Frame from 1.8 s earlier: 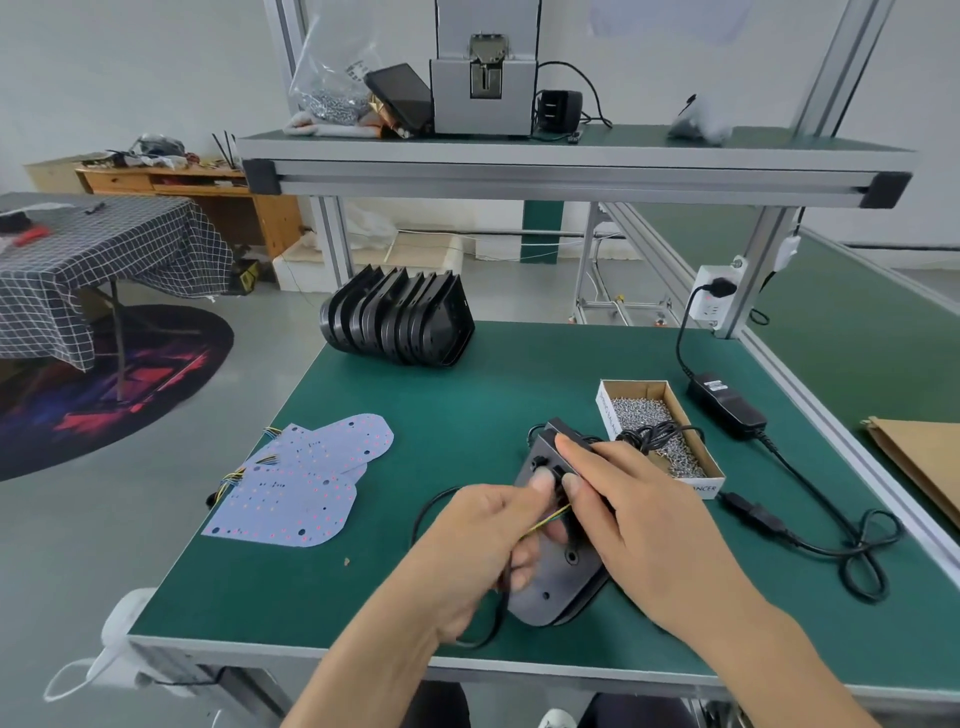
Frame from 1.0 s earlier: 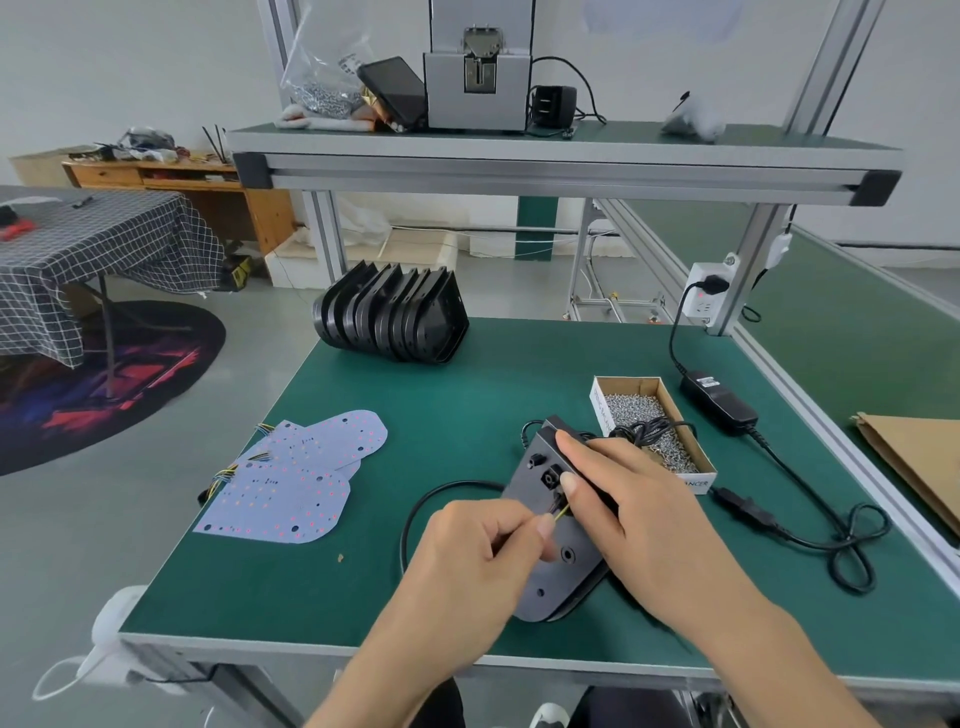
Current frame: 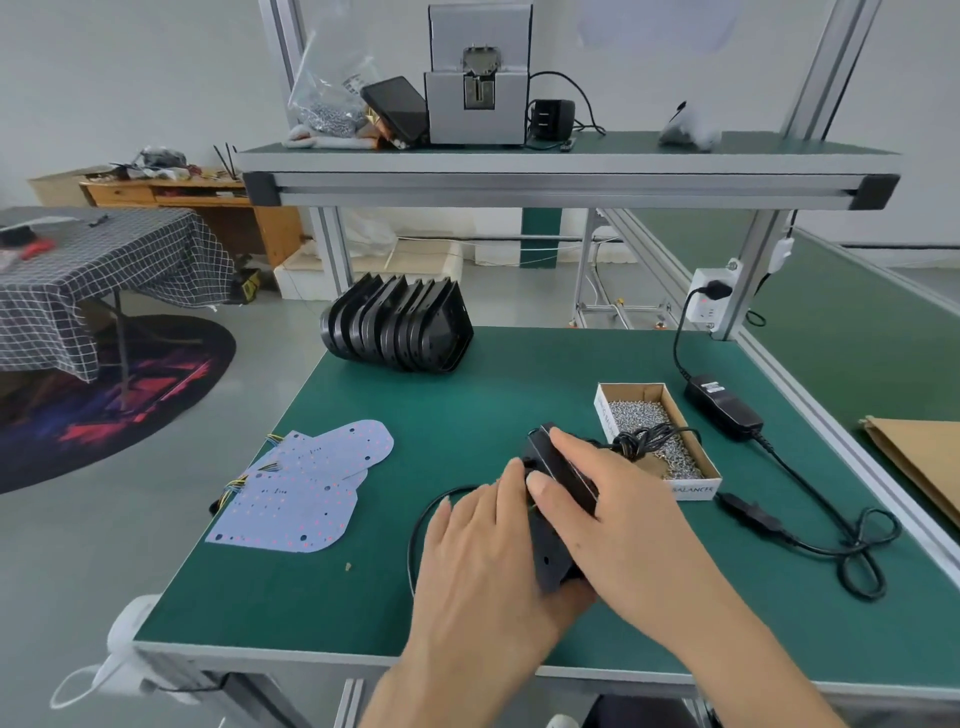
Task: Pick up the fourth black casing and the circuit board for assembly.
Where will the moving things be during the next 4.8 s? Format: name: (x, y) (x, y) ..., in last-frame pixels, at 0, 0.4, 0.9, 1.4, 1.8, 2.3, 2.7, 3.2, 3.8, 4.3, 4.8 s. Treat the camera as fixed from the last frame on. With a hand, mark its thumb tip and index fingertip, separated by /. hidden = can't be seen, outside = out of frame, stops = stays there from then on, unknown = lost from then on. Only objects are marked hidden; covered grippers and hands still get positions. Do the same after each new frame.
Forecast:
black casing with circuit board: (554, 522) (534, 517) (534, 533) (530, 552) (527, 556) (584, 542) (590, 559) (587, 568) (566, 512) (565, 493) (568, 507)
left hand: (597, 578)/(546, 458) (498, 522)/(501, 475) (461, 474)/(486, 448) (479, 471)/(477, 475) (488, 476)/(479, 478) (506, 484)/(528, 464) (513, 488)/(520, 489) (498, 510)/(523, 487) (545, 518)/(548, 499) (546, 500)/(552, 479) (487, 575)/(471, 545)
right hand: (531, 475)/(544, 419) (574, 446)/(582, 404) (550, 457)/(552, 464) (549, 472)/(555, 508) (547, 477)/(537, 482) (581, 483)/(551, 488) (593, 485)/(561, 490) (605, 490)/(571, 494) (595, 459)/(585, 449) (587, 499)/(592, 438) (582, 519)/(590, 475)

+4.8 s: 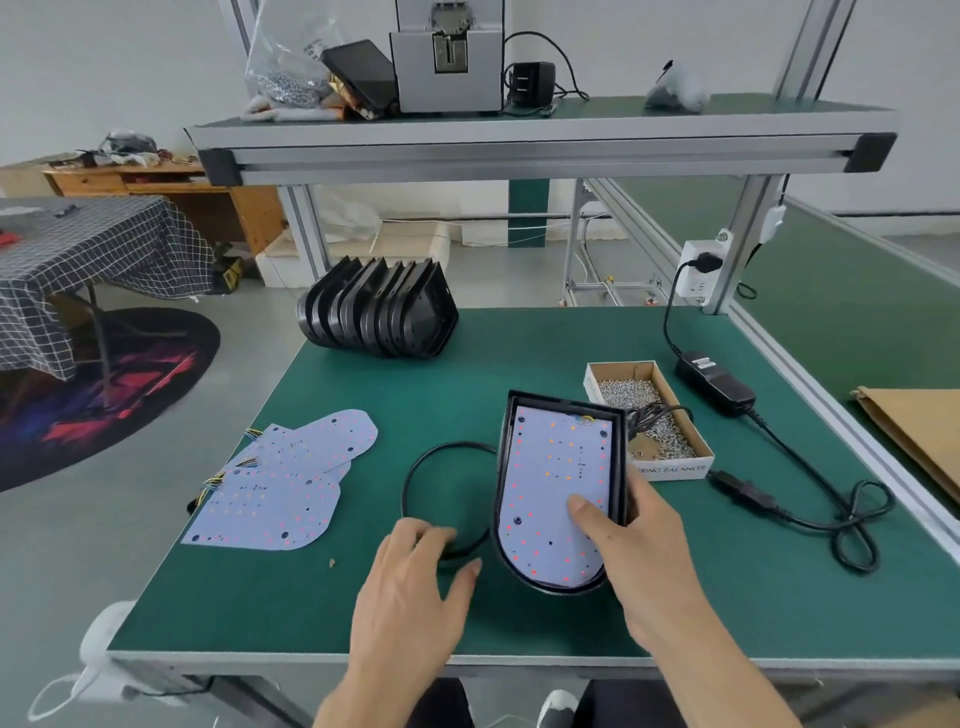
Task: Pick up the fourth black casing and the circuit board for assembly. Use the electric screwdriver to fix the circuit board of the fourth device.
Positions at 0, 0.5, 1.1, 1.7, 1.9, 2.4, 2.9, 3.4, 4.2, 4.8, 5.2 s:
black casing with circuit board: (558, 492) (507, 529) (519, 535) (500, 528) (506, 527) (547, 531) (544, 507) stops
teal electric screwdriver: hidden (613, 527) (646, 501) (686, 469) (834, 457) (777, 487) (781, 495) (768, 502) (786, 501) stops
left hand: (476, 566)/(459, 536) (438, 562)/(440, 527) (506, 551)/(470, 551) (479, 535)/(450, 552) (487, 534)/(455, 555) (493, 513)/(471, 524) (636, 439)/(635, 446) (639, 435)/(637, 432) (580, 473)/(588, 472) (560, 498)/(581, 536) (554, 507)/(577, 546)
right hand: (572, 506)/(579, 460) (525, 528)/(533, 487) (583, 511)/(593, 497) (671, 469)/(664, 492) (813, 457)/(781, 442) (749, 462)/(718, 435) (754, 458)/(746, 454) (751, 459)/(743, 458) (780, 453)/(768, 453) (784, 440)/(768, 445) (776, 443)/(764, 448)

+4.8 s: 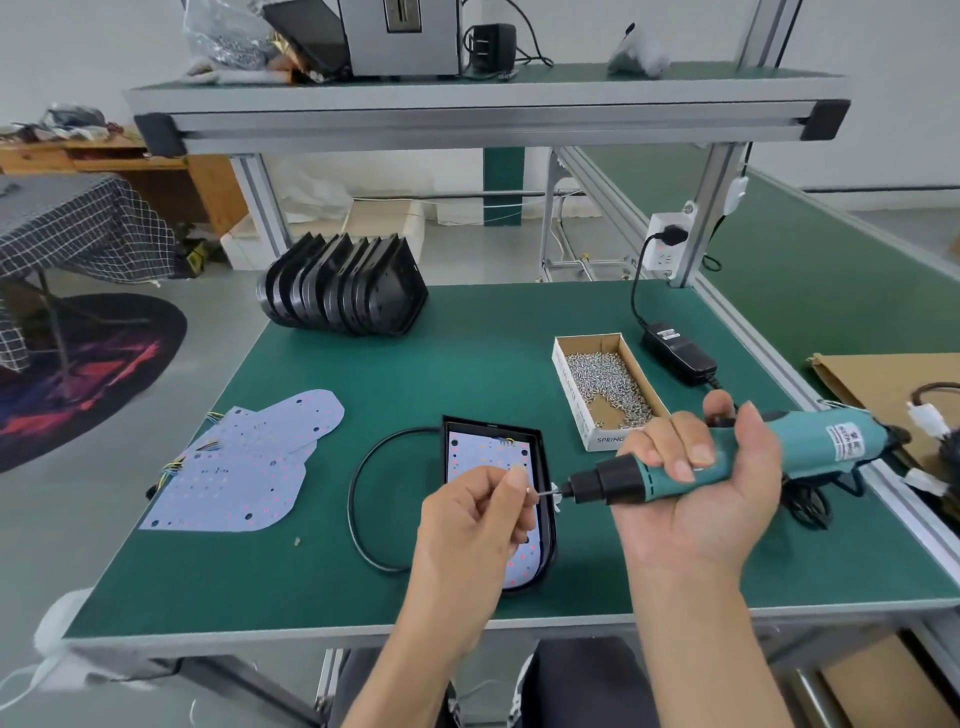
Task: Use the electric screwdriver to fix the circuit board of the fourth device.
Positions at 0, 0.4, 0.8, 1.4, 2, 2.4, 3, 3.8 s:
black casing with circuit board: (498, 468) (498, 468) (498, 468) (498, 468) (493, 502) stops
teal electric screwdriver: (727, 456) (728, 456) (726, 456) (706, 455) (666, 464) (649, 464) (636, 463) (624, 459)
small silver screw: (540, 494) (533, 497) (532, 499) (525, 503) (504, 541) (494, 548) stops
left hand: (518, 467)/(538, 502) (513, 476)/(534, 512) (510, 480)/(533, 513) (508, 479)/(511, 524) (479, 503)/(440, 498) (477, 505)/(438, 501) stops
right hand: (730, 402)/(714, 406) (723, 404)/(710, 409) (717, 405)/(704, 407) (690, 406)/(677, 409) (625, 431)/(614, 435) (591, 440)/(584, 439) (569, 441)/(567, 447) (556, 440)/(561, 453)

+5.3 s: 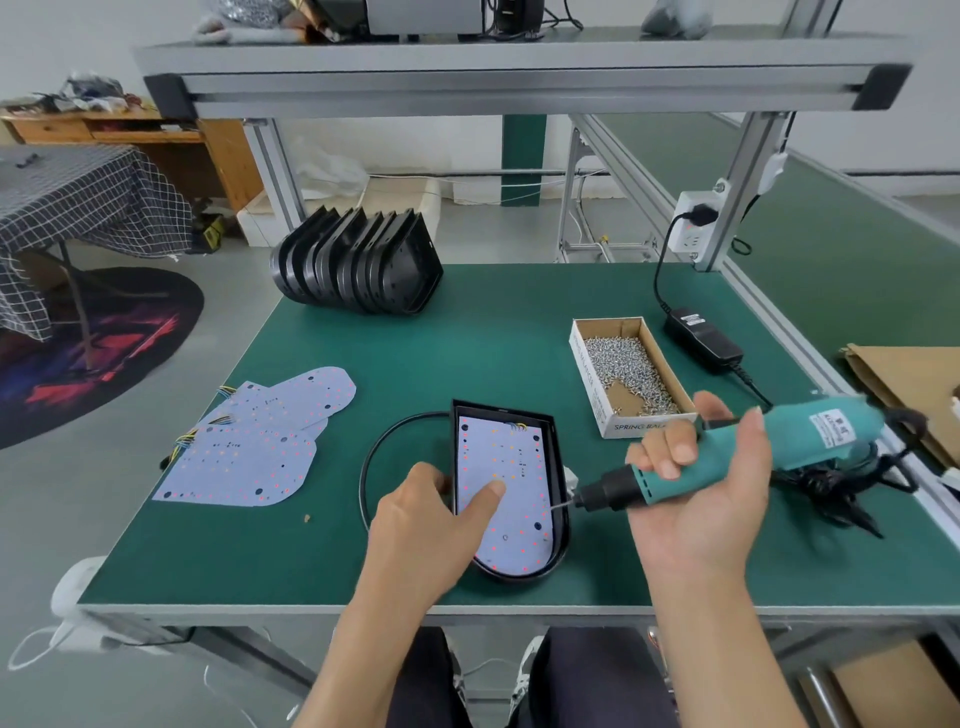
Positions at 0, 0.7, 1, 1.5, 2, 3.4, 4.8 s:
black casing with circuit board: (509, 488) (544, 508) (544, 508) (544, 508) (544, 508) (544, 508) (509, 489)
teal electric screwdriver: (730, 455) (734, 495) (735, 497) (730, 497) (730, 494) (732, 429) (688, 390)
small silver screw: hidden hidden hidden hidden hidden (535, 465) (533, 442)
left hand: (496, 479)/(446, 482) (622, 386)/(615, 393) (629, 391)/(619, 389) (626, 389)/(615, 392) (632, 363)/(634, 365) (517, 437)/(528, 486) (486, 461)/(462, 464)
right hand: (738, 406)/(697, 408) (771, 453)/(722, 447) (763, 454)/(715, 447) (752, 450)/(709, 449) (751, 447)/(711, 448) (750, 380)/(708, 391) (673, 351)/(646, 360)

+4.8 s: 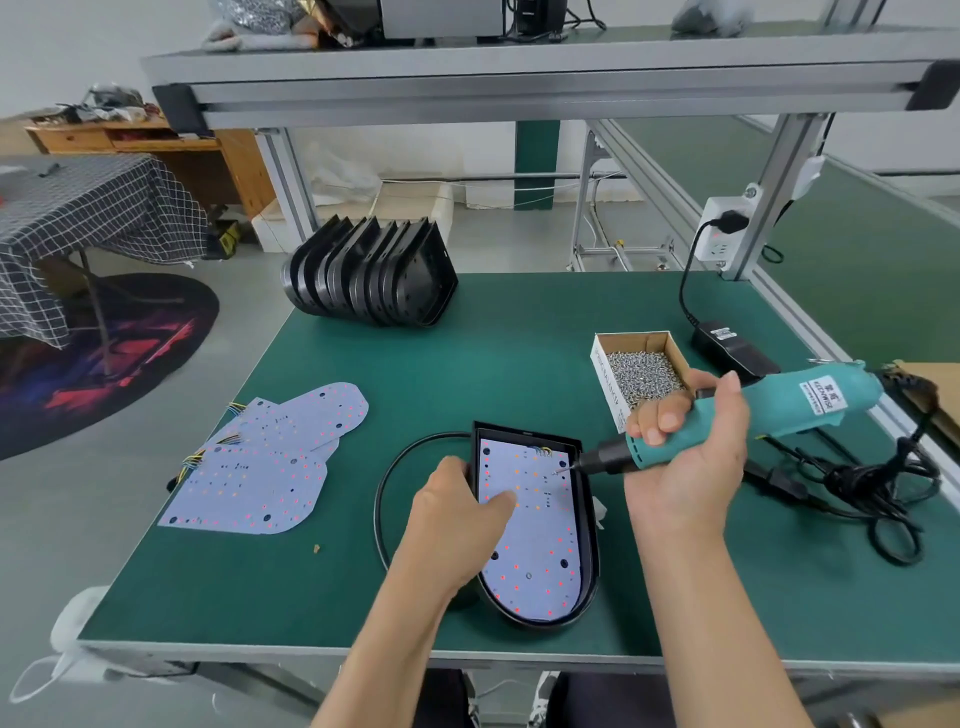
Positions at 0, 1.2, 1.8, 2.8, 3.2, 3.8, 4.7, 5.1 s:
black casing with circuit board: (533, 522) (531, 524) (528, 527) (529, 527) (534, 528) (559, 544) stops
teal electric screwdriver: (732, 419) (664, 386) (654, 384) (649, 384) (727, 394) (786, 513) (776, 514) (775, 511)
small silver screw: (558, 471) (494, 458) (490, 461) (491, 461) hidden hidden hidden hidden
left hand: (506, 489)/(480, 491) (506, 481)/(474, 486) (500, 484)/(468, 488) (501, 483)/(471, 490) (509, 486)/(477, 500) (641, 398)/(642, 405) (662, 380)/(666, 385) (563, 470)/(570, 476)
right hand: (714, 376)/(684, 385) (630, 348)/(602, 357) (593, 352)/(591, 379) (603, 348)/(579, 347) (700, 353)/(665, 323) (800, 463)/(786, 474) (788, 466)/(776, 474) (791, 455)/(782, 470)

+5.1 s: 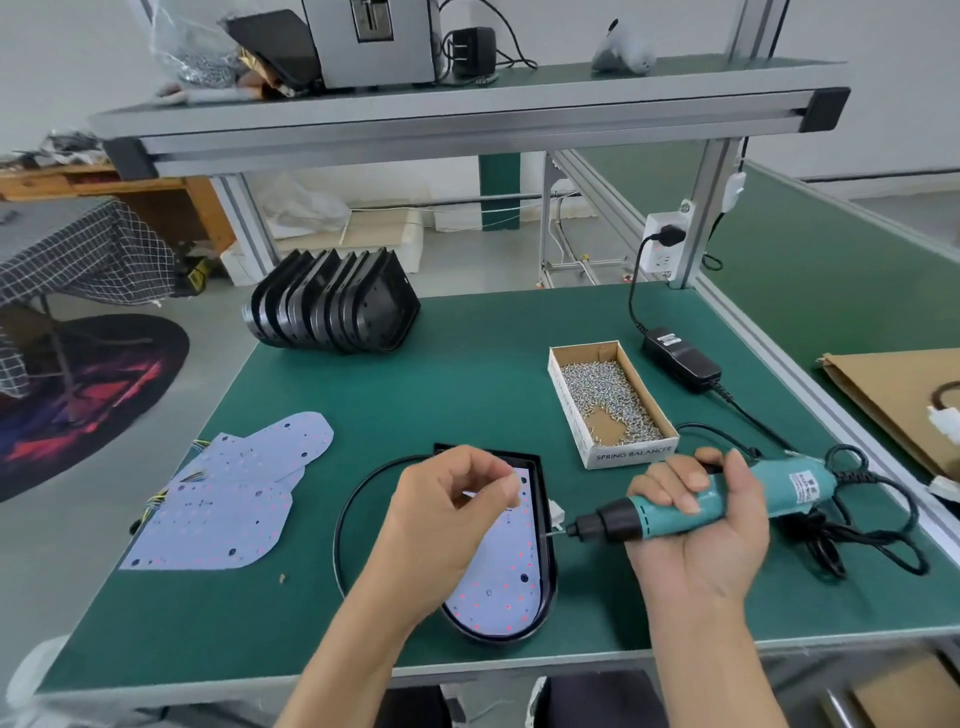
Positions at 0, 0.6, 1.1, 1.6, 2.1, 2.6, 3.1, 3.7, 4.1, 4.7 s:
teal electric screwdriver: (705, 501) (701, 479) (704, 480) (705, 480) (707, 475) (690, 432) (670, 429) (660, 424) (660, 423) (656, 412)
small silver screw: hidden (502, 514) (505, 517) (509, 522) (513, 512) (526, 485) stops
left hand: (512, 479)/(516, 485) (483, 493)/(501, 534) (485, 494)/(501, 539) (491, 498)/(499, 544) (489, 492)/(484, 453) (468, 517)/(433, 537) (470, 512)/(437, 529) stops
right hand: (716, 449)/(708, 463) (705, 418)/(693, 437) (705, 422)/(691, 439) (702, 423)/(688, 438) (702, 422)/(691, 441) (650, 391)/(659, 409) (629, 394)/(639, 408) (609, 393)/(620, 407) (612, 393)/(620, 407) (610, 384)/(619, 399)

